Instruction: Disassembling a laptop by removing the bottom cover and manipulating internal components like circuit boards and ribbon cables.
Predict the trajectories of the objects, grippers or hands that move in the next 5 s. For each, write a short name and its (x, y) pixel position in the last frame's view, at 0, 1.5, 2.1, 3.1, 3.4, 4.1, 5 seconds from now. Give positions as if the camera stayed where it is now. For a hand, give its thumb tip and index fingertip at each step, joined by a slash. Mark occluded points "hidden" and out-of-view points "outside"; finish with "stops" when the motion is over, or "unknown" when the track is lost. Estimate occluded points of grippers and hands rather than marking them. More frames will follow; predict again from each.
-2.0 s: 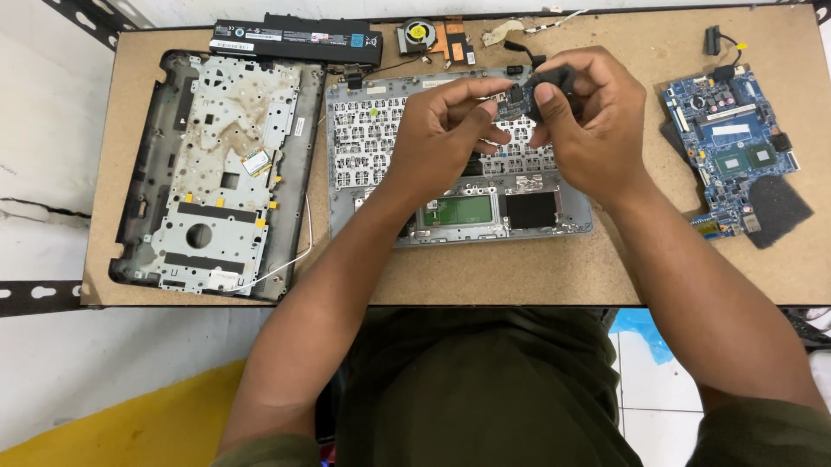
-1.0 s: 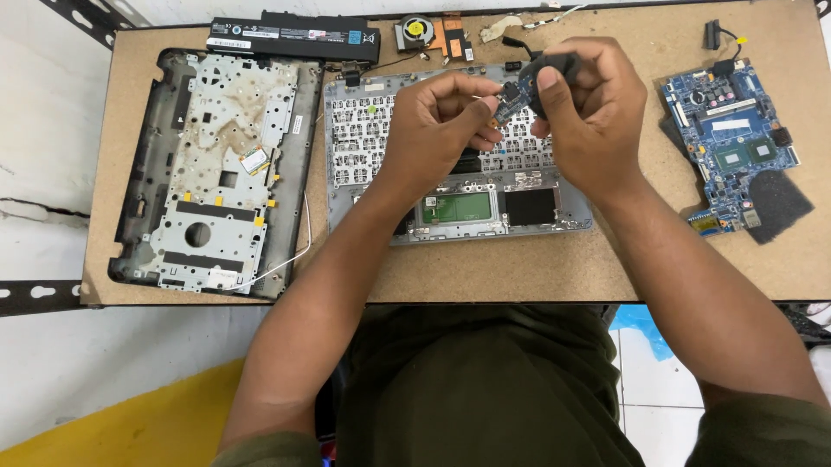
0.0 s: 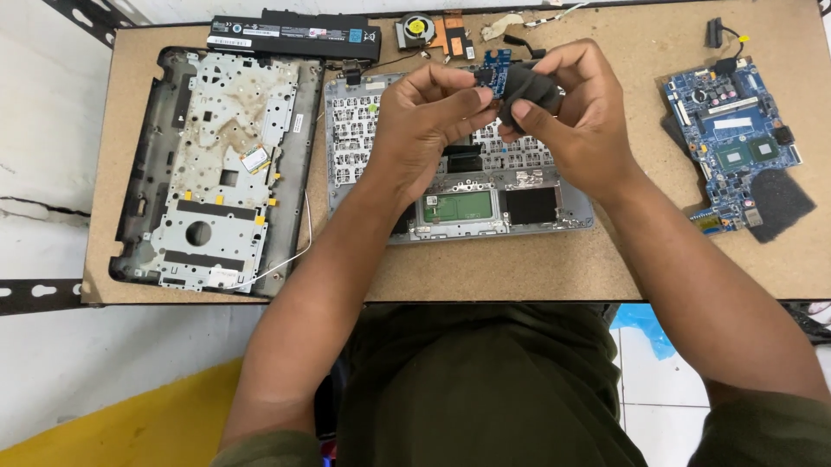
small blue circuit board: (493, 77) (491, 93) (493, 101) (491, 101) (490, 100) (493, 106) (487, 100)
dark gray foam sponge: (527, 92) (531, 97) (537, 101) (539, 102) (542, 92) (536, 99) (524, 119)
left hand: (487, 99)/(470, 88) (492, 112)/(473, 94) (496, 115)/(488, 82) (499, 117)/(488, 85) (493, 113)/(484, 82) (499, 121)/(495, 87) (493, 110)/(482, 76)
right hand: (515, 108)/(539, 74) (513, 116)/(529, 83) (518, 109)/(528, 84) (520, 102)/(524, 83) (531, 94)/(540, 73) (515, 111)/(522, 85) (508, 112)/(504, 101)

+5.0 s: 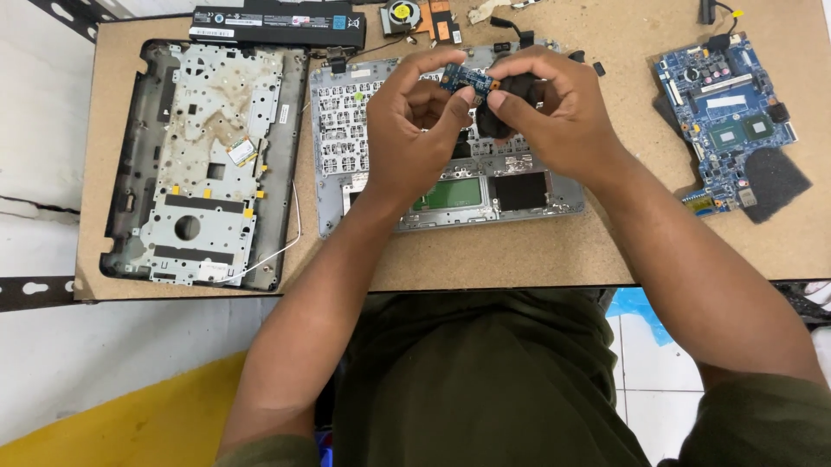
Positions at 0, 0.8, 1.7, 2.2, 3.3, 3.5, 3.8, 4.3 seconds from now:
dark gray foam sponge: (508, 101) (511, 102) (526, 83) (527, 76) (530, 76) (525, 75) (524, 75) (517, 68)
left hand: (475, 91)/(463, 56) (471, 93)/(467, 58) (454, 79)/(464, 71) (459, 85)/(450, 57) (475, 99)/(462, 55) (473, 100)/(465, 62) (469, 96)/(465, 58) (462, 95)/(470, 78)
right hand: (491, 93)/(487, 83) (494, 91)/(489, 83) (507, 74)/(503, 68) (497, 78)/(503, 66) (496, 83)/(499, 51) (496, 82)/(498, 58) (493, 82)/(501, 66) (499, 87)/(500, 82)

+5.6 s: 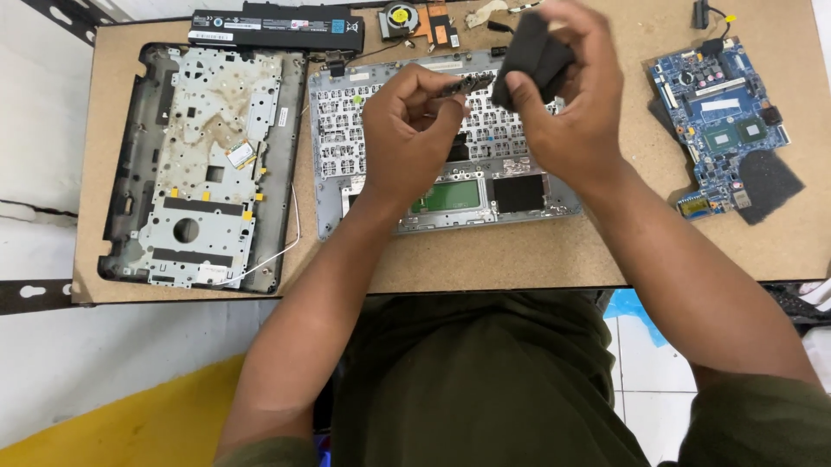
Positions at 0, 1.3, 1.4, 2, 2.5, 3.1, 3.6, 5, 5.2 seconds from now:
small blue circuit board: (467, 84) (466, 85) (466, 84) (471, 91) (469, 90) (469, 91) (472, 94) (479, 104) (477, 102)
dark gray foam sponge: (532, 60) (534, 84) (535, 83) (531, 90) (530, 90) (531, 93) (530, 104) (541, 107) (540, 105)
left hand: (463, 96)/(460, 93) (458, 90)/(465, 54) (458, 90)/(466, 56) (465, 95)/(468, 62) (461, 95)/(467, 63) (462, 97)/(468, 65) (462, 95)/(470, 67) (472, 102)/(483, 79) (468, 102)/(480, 79)
right hand: (508, 69)/(538, 19) (500, 88)/(517, 73) (500, 89)/(517, 74) (493, 90)/(508, 77) (490, 93)/(503, 80) (496, 94)/(509, 70) (494, 98)/(493, 90) (499, 106)/(507, 105) (494, 105)/(507, 104)

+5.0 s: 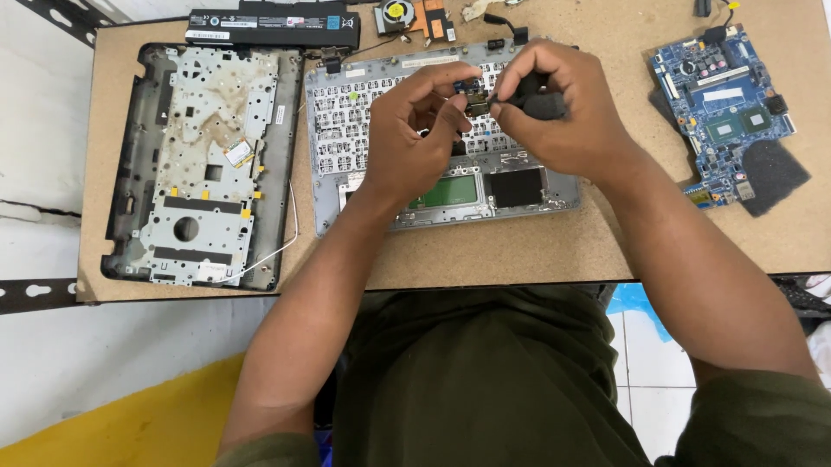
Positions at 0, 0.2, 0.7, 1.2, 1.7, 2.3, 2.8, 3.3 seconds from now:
right hand: (493, 100)/(501, 99) (488, 99)/(501, 98) (481, 106)/(489, 95) (482, 112)/(493, 101) (485, 107)/(497, 106) (495, 93)/(514, 85) (490, 99)/(498, 93) (481, 105)/(491, 105)

